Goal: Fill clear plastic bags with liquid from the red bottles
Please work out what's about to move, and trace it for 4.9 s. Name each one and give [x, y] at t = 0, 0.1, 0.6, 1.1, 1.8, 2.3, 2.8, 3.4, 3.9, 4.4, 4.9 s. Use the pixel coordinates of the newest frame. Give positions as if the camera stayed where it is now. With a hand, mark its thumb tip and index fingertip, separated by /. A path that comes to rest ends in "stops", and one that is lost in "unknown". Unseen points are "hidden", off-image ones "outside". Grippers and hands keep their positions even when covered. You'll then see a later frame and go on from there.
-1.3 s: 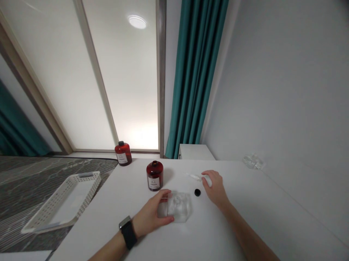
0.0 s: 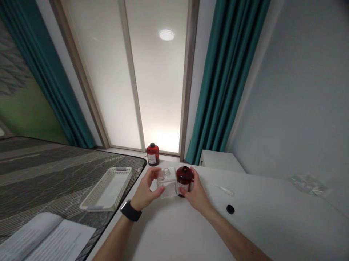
clear square container: [167, 182] [167, 181] [172, 184] [188, 202] [191, 206] [192, 206] [194, 205] [195, 206] [194, 206] [193, 208] [194, 210]
uncapped red bottle: [184, 181] [184, 180] [197, 178] [217, 208] [223, 210] [222, 209] [222, 207] [221, 206] [223, 213] stops
left hand: [164, 185]/[161, 170] [163, 185]/[160, 170] [168, 187]/[165, 173] [186, 210]/[185, 190] [187, 215]/[189, 192] [187, 214]/[189, 191] [191, 216]/[190, 191] [193, 217]/[192, 191] [193, 218]/[192, 191] [195, 223]/[193, 193] [194, 225]/[194, 197]
right hand: [181, 187]/[190, 167] [179, 186]/[189, 167] [191, 181]/[199, 164] [213, 214]/[218, 188] [216, 215]/[228, 190] [217, 213]/[229, 192] [212, 210]/[228, 188] [213, 210]/[225, 187] [218, 222]/[223, 190] [222, 228]/[216, 197] [228, 232]/[214, 199]

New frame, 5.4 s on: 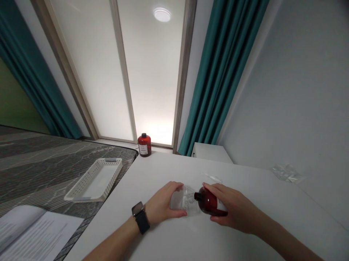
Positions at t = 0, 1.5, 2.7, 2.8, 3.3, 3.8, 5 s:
left hand: [185, 215]/[185, 188] [184, 217]/[185, 189] [184, 217]/[185, 189] [184, 217]/[185, 189] [184, 217]/[185, 190] [185, 218]/[185, 190] [187, 222]/[186, 192]
right hand: [216, 216]/[202, 186] [217, 217]/[200, 184] [218, 219]/[200, 184] [218, 219]/[199, 184] [218, 219]/[200, 184] [219, 219]/[199, 184] [222, 221]/[201, 185]

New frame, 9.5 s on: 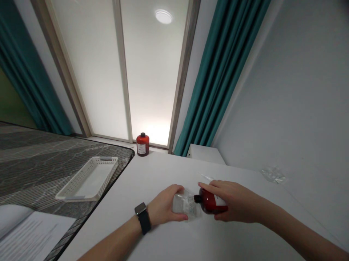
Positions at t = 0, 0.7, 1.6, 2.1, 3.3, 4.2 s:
uncapped red bottle: [212, 200] [212, 200] [211, 200] [213, 197] [211, 195] [212, 193]
right hand: [220, 219]/[199, 185] [220, 218]/[198, 185] [218, 218]/[200, 186] [217, 214]/[205, 184] [216, 206]/[205, 184] [214, 204]/[205, 183]

